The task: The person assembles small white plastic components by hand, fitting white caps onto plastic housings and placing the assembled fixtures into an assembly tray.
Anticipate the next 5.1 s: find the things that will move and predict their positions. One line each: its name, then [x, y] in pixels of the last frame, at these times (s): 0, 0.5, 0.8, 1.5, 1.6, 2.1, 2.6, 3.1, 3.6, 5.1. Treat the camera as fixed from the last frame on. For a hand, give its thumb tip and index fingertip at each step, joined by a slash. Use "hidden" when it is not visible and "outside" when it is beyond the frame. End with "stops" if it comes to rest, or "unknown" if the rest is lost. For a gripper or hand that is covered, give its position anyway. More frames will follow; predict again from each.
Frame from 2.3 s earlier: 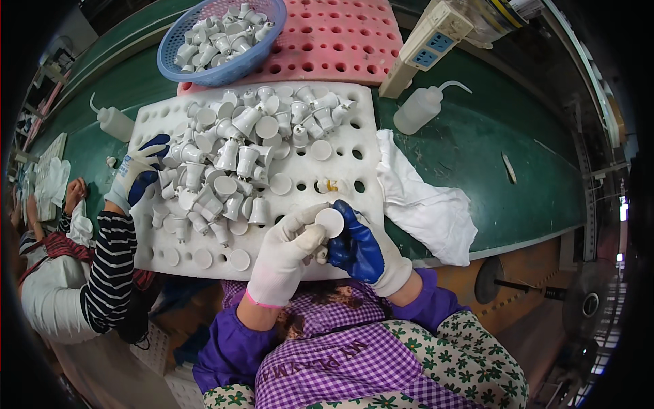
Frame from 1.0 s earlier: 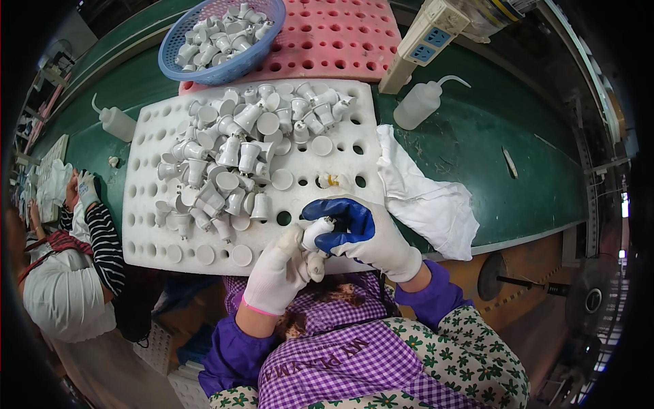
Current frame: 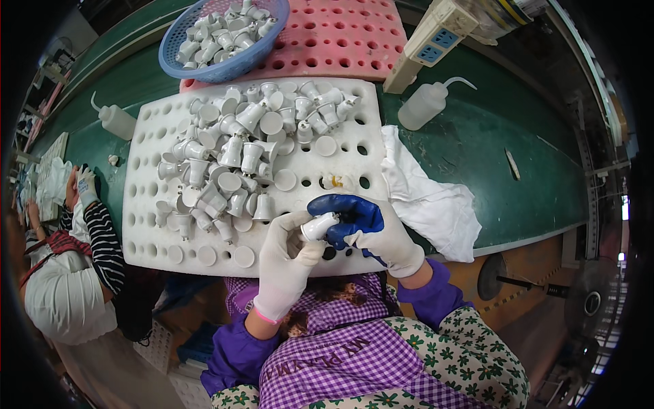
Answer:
white spotlight bulb housing with cap: [325, 146] [325, 146] [316, 131] [357, 217] [356, 216] [344, 219] [339, 217] [330, 229] stops
left hand: [321, 241]/[309, 218] [263, 104]/[241, 77] [327, 153]/[318, 135] [366, 233]/[353, 203] [361, 233]/[352, 203] [325, 210]/[340, 205] [339, 213]/[338, 211] [302, 218]/[328, 221] [328, 238]/[314, 213] [305, 232]/[328, 233]
right hand: [336, 238]/[321, 203] [347, 224]/[345, 194] [343, 227]/[340, 199] [347, 238]/[351, 190] [348, 238]/[349, 192] [356, 210]/[342, 205] [353, 210]/[345, 195] [338, 248]/[329, 209] [346, 249]/[332, 207] [348, 206]/[328, 206]

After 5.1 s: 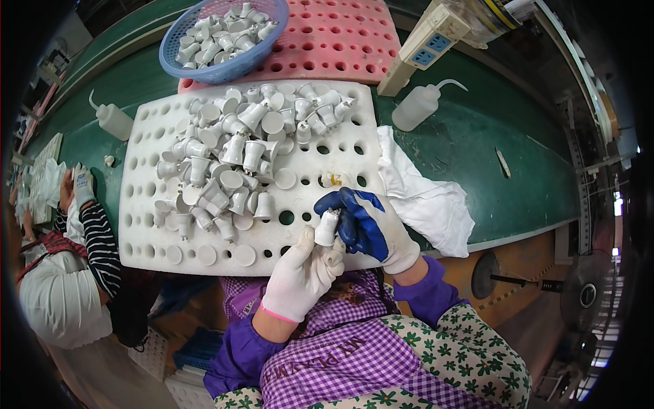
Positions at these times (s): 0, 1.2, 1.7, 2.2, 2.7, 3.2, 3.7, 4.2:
white spotlight bulb housing with cap: [327, 227] [299, 225] [250, 157] stops
white spotlight bulb housing with cap: [244, 255] [244, 255] [246, 254] [272, 260] [289, 243] [279, 248] [281, 246] [275, 233]
left hand: [305, 228]/[328, 229] [306, 257]/[288, 232] [260, 257]/[239, 248] [296, 268]/[270, 251] [284, 243]/[288, 228] [278, 224]/[285, 233] [279, 222]/[284, 229] [276, 240]/[284, 218]
right hand: [347, 202]/[327, 203] [307, 218]/[294, 199] [271, 215]/[253, 199] [280, 261]/[269, 233] [301, 209]/[281, 228] [292, 215]/[283, 240] [295, 216]/[286, 238] [295, 214]/[280, 229]

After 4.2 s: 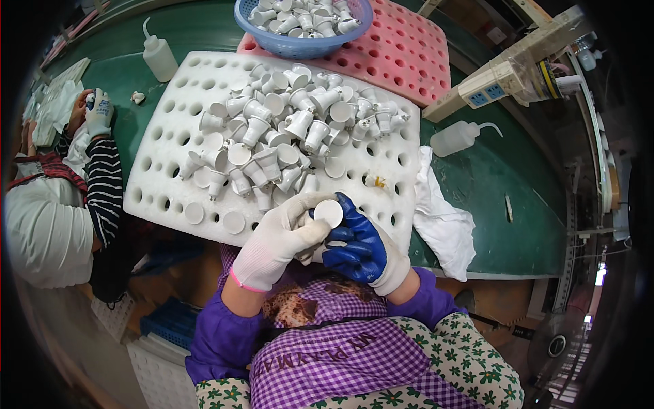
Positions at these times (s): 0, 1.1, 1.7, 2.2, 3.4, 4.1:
left hand: [326, 222]/[330, 204] [330, 211]/[332, 207] [327, 216]/[326, 216] [317, 212]/[322, 209] [310, 198]/[320, 210] [334, 217]/[330, 204]
right hand: [341, 202]/[326, 213] [349, 201]/[332, 213] [336, 232]/[322, 221] [338, 216]/[323, 214] [347, 193]/[331, 207] [345, 192]/[337, 210]

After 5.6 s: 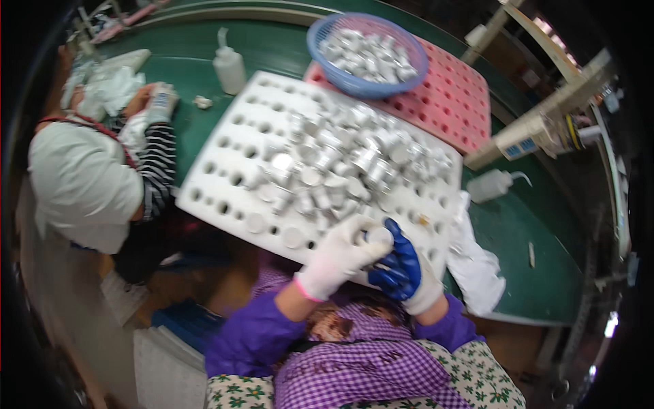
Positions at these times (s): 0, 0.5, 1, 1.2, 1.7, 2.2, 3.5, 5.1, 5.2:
white spotlight bulb housing with cap: [380, 240] [382, 234] [392, 244] [386, 246] [373, 257] [367, 263] [369, 257] [372, 245] [371, 247]
left hand: [386, 244]/[381, 231] [388, 229]/[378, 213] [361, 242]/[363, 238] [389, 249]/[379, 223] [368, 246]/[372, 245] [362, 246]/[364, 254] [366, 248]/[366, 248] [365, 239]/[357, 236] [359, 237]/[355, 236]
right hand: [391, 224]/[381, 240] [397, 221]/[384, 223] [402, 232]/[385, 234] [389, 244]/[375, 236] [364, 271]/[368, 240] [371, 262]/[363, 261] [374, 253]/[358, 250] [364, 260]/[363, 231] [366, 260]/[363, 232]

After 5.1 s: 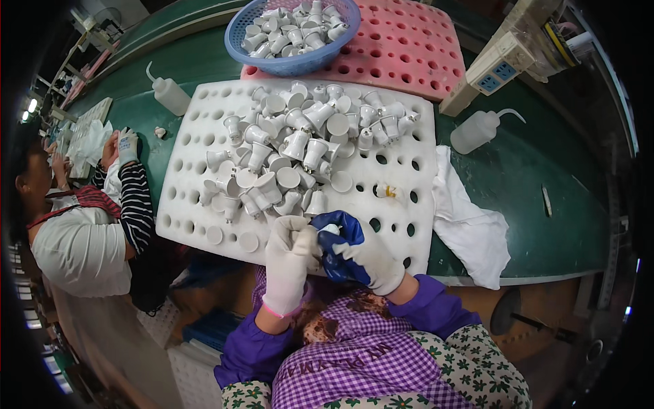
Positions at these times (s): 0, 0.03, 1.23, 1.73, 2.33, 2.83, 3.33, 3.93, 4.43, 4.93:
white spotlight bulb housing with cap: [329, 233] [327, 236] [326, 243] [327, 238] [328, 238] [311, 167] [315, 154] stops
white spotlight bulb housing with cap: hidden hidden hidden hidden hidden hidden [291, 209] [321, 226] [327, 219] [336, 218]
left hand: [316, 230]/[311, 226] [309, 229]/[310, 227] [293, 242]/[317, 251] [313, 246]/[322, 235] [322, 247]/[322, 233] [273, 208]/[249, 178] [294, 207]/[282, 192] [296, 216]/[321, 224] [308, 220]/[323, 213] [318, 218]/[330, 212]
right hand: [321, 252]/[316, 219] [321, 253]/[316, 221] [326, 254]/[318, 226] [335, 252]/[324, 219] [344, 251]/[325, 226] [321, 164]/[298, 131] [316, 241]/[310, 191] [324, 244]/[320, 202] [329, 236]/[324, 204] [371, 211]/[363, 185]

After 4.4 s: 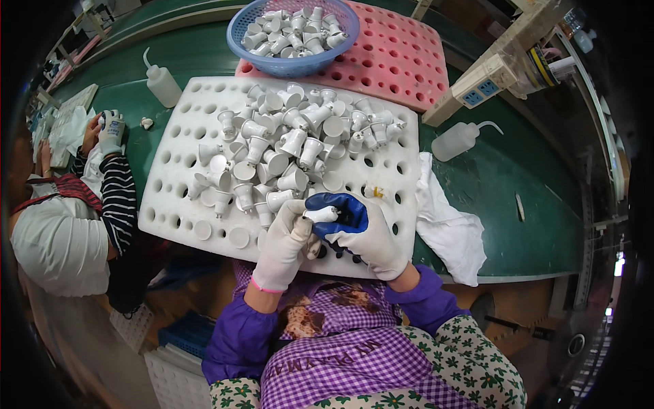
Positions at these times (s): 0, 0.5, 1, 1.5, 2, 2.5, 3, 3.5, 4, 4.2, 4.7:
white spotlight bulb housing with cap: [321, 215] [328, 214] [341, 220] [341, 215] [344, 220] [343, 219] [346, 219] [344, 219] [341, 219] [345, 219] [347, 220]
small white and yellow scrap: [375, 191] [376, 193] [376, 195] [369, 197] [363, 196] [360, 196] [363, 195] [359, 203] [355, 203] [362, 199] [363, 203]
left hand: [304, 215]/[316, 210] [312, 213]/[322, 209] [334, 219]/[340, 213] [337, 219]/[335, 213] [348, 228]/[340, 218] [350, 228]/[339, 219] [344, 225]/[342, 218] [354, 228]/[343, 217] [347, 228]/[338, 217] [347, 228]/[341, 219] [348, 227]/[345, 217]
right hand: [323, 231]/[317, 201] [364, 207]/[356, 183] [371, 194]/[382, 177] [376, 208]/[377, 196] [358, 207]/[365, 198] [358, 207]/[361, 200] [358, 209]/[363, 201] [358, 214]/[360, 205] [352, 215]/[360, 209] [360, 208]/[363, 208] [364, 215]/[364, 208]

